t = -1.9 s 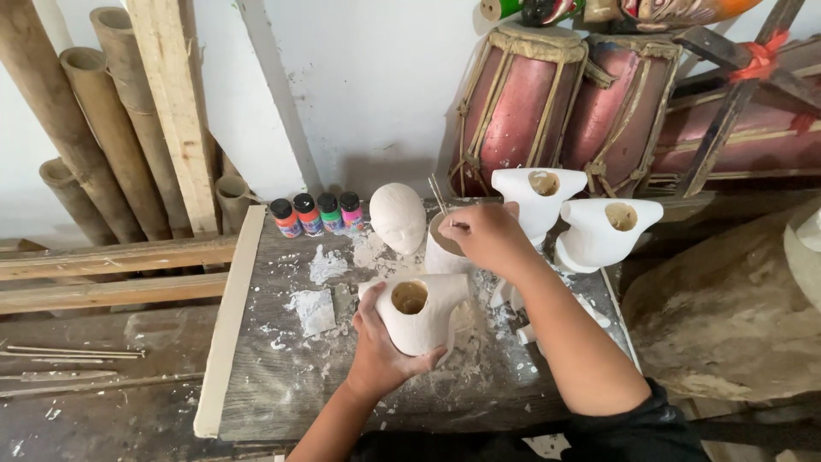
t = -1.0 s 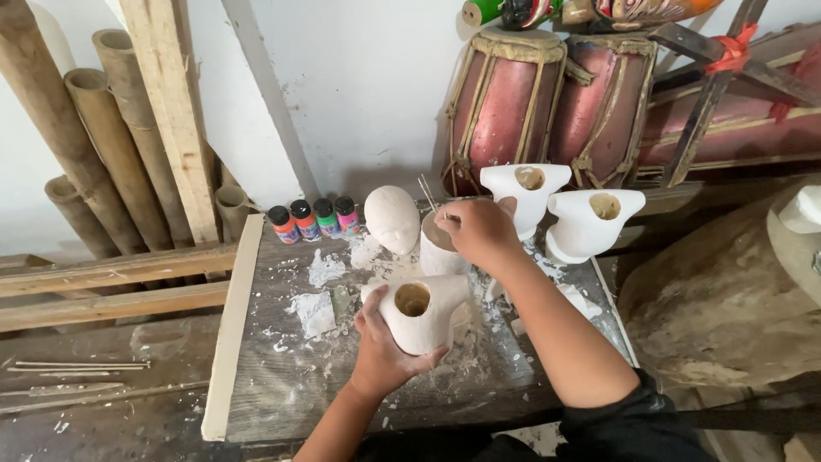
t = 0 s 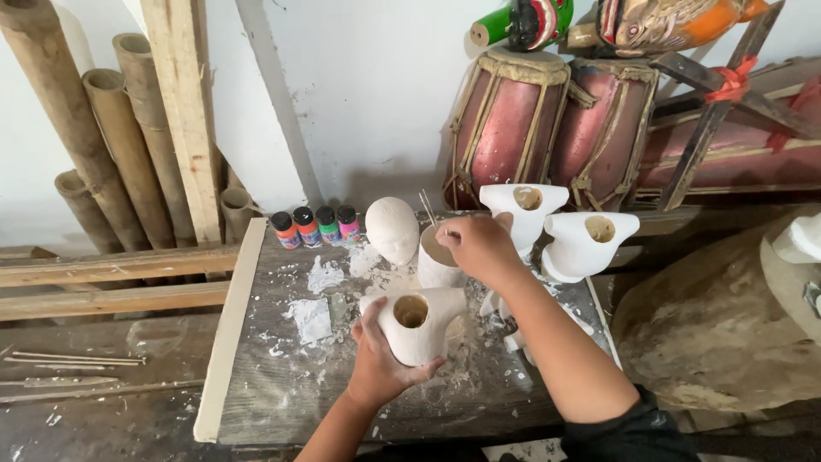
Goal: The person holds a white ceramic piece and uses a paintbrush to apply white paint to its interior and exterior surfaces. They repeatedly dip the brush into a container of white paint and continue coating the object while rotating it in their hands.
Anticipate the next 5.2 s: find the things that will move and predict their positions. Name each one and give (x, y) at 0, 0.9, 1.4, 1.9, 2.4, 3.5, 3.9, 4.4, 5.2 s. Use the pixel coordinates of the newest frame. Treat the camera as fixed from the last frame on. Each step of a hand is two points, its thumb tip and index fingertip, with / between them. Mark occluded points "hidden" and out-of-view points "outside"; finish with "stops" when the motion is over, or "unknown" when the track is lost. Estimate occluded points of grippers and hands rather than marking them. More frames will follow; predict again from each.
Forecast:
white ceramic torso figure: (417, 326) (420, 326) (426, 322) (423, 316) (417, 314) (416, 311) stops
thin white paintbrush: (452, 235) (454, 253) (458, 250) (460, 246) (454, 234) (506, 237) (510, 231) (486, 248) (483, 271)
left hand: (441, 369)/(380, 302) (445, 372)/(395, 300) (446, 367)/(398, 293) (449, 363)/(393, 292) (443, 358)/(388, 291) (439, 354)/(387, 285) (443, 353)/(390, 280) (440, 353)/(383, 284) (438, 352)/(378, 274)
right hand: (470, 241)/(463, 246) (454, 256)/(446, 271) (460, 251)/(460, 270) (464, 246)/(452, 260) (464, 234)/(457, 253) (528, 233)/(525, 225) (534, 231)/(527, 221) (504, 253)/(495, 244) (483, 271)/(476, 269)

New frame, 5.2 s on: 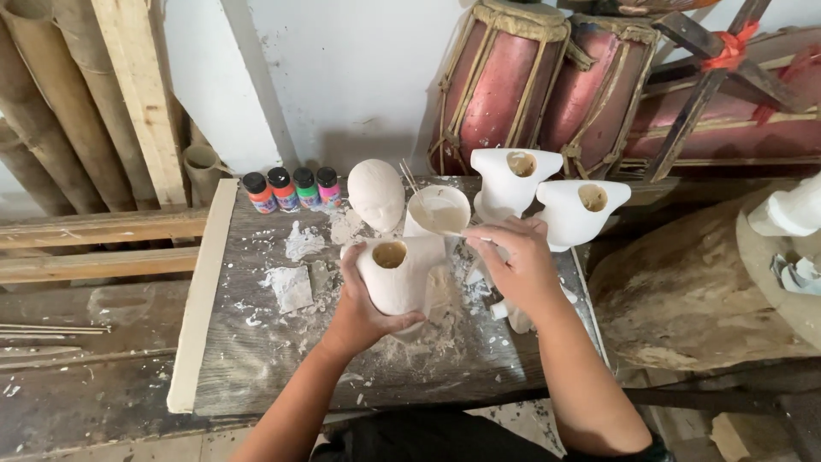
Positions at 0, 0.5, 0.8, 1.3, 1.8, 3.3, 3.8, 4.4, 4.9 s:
thin white paintbrush: (472, 239) (473, 229) (476, 227) (475, 225) (463, 280) (455, 301) (466, 290) (464, 267) (435, 269)
left hand: (423, 321)/(360, 240) (410, 309)/(350, 251) stops
right hand: (472, 238)/(465, 236) (489, 222)/(479, 220) (492, 228)/(482, 227) (518, 229)/(505, 225) (508, 276)/(490, 279) (491, 312)/(476, 307) (503, 302)/(483, 301) (473, 266)/(463, 263) (448, 259)/(444, 261)

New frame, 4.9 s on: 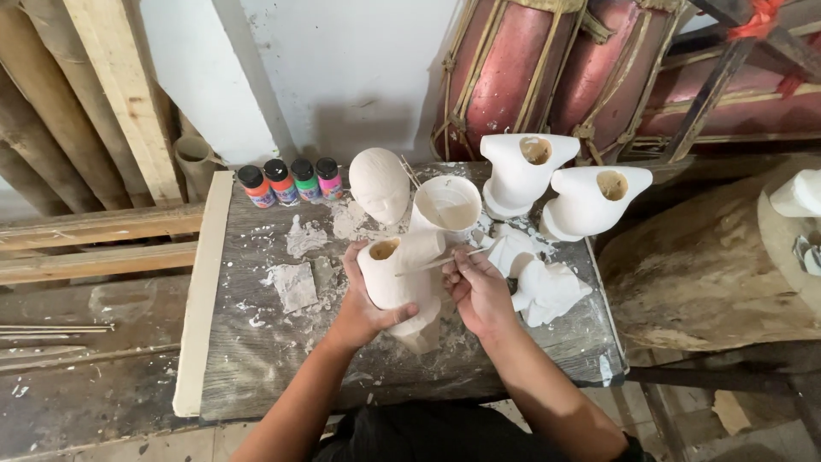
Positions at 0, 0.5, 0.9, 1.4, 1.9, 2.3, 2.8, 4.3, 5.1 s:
thin white paintbrush: (444, 262) (454, 264) (454, 268) (455, 269) (466, 280) (478, 299) stops
right hand: (458, 252)/(453, 253) (466, 253)/(467, 269) (474, 252)/(478, 271) (471, 252)/(474, 274) (480, 277)/(477, 275) (467, 305)/(471, 300) (468, 303)/(461, 293) (465, 302)/(461, 295) (469, 295)/(462, 285)

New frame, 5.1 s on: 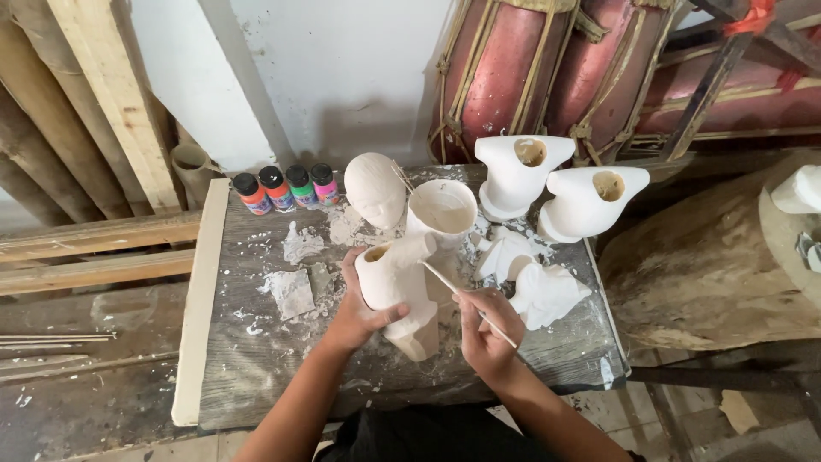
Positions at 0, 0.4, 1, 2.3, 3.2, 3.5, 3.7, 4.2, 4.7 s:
thin white paintbrush: (468, 303) (455, 310) (455, 310) (438, 312) (460, 303) (463, 303) (462, 303) (454, 301) (442, 300)
left hand: (404, 306)/(369, 252) (410, 300)/(374, 249) (416, 303)/(376, 251) stops
right hand: (465, 301)/(458, 290) (454, 307)/(447, 301) (451, 308)/(447, 302) (434, 312)/(429, 306) (455, 304)/(450, 294) (459, 302)/(453, 294) (460, 302)/(447, 297) (452, 299)/(439, 294) (439, 300)/(440, 289)

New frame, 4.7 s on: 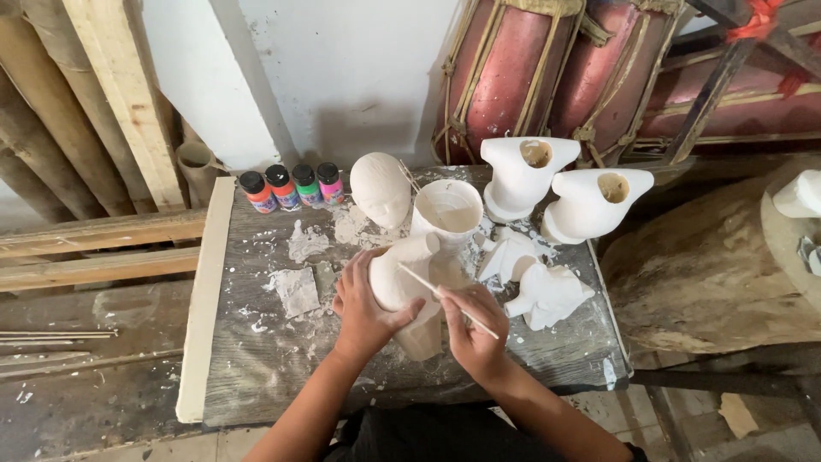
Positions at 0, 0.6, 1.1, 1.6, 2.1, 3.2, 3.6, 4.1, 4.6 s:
thin white paintbrush: (448, 300) (456, 308) (460, 297) (442, 306) (449, 311) (466, 303) (468, 283) (460, 284) (456, 286)
right hand: (445, 301)/(445, 289) (453, 307)/(447, 297) (458, 298)/(451, 288) (440, 308)/(432, 300) (444, 309)/(440, 303) (462, 302)/(449, 298) (474, 280)/(462, 281) (465, 280)/(460, 283) (458, 282)/(451, 283)

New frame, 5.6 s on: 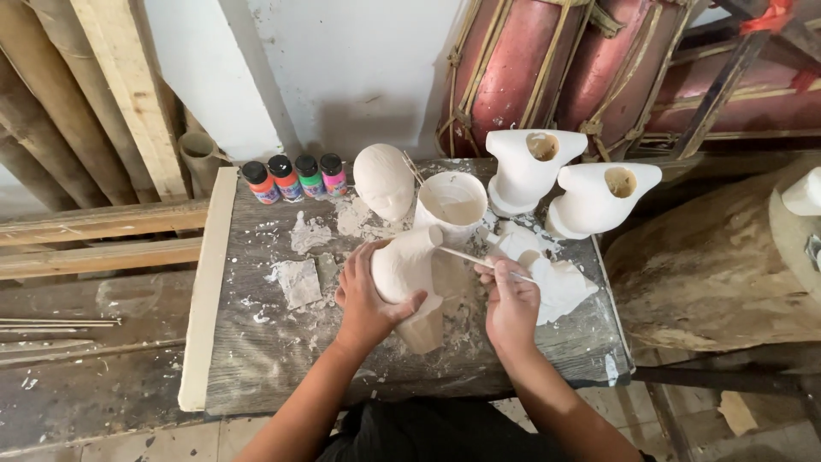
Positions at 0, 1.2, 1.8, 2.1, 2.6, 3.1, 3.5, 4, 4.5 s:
thin white paintbrush: (485, 264) (489, 270) (495, 264) (488, 269) (476, 281) (449, 293) (451, 283) (477, 277) (460, 295)
right hand: (499, 266)/(490, 265) (496, 272)/(481, 268) (500, 267)/(485, 263) (491, 267)/(477, 264) (478, 281)/(463, 279) (444, 293)/(433, 289) (449, 283)/(437, 280) (474, 277)/(462, 275) (453, 296)/(445, 292)

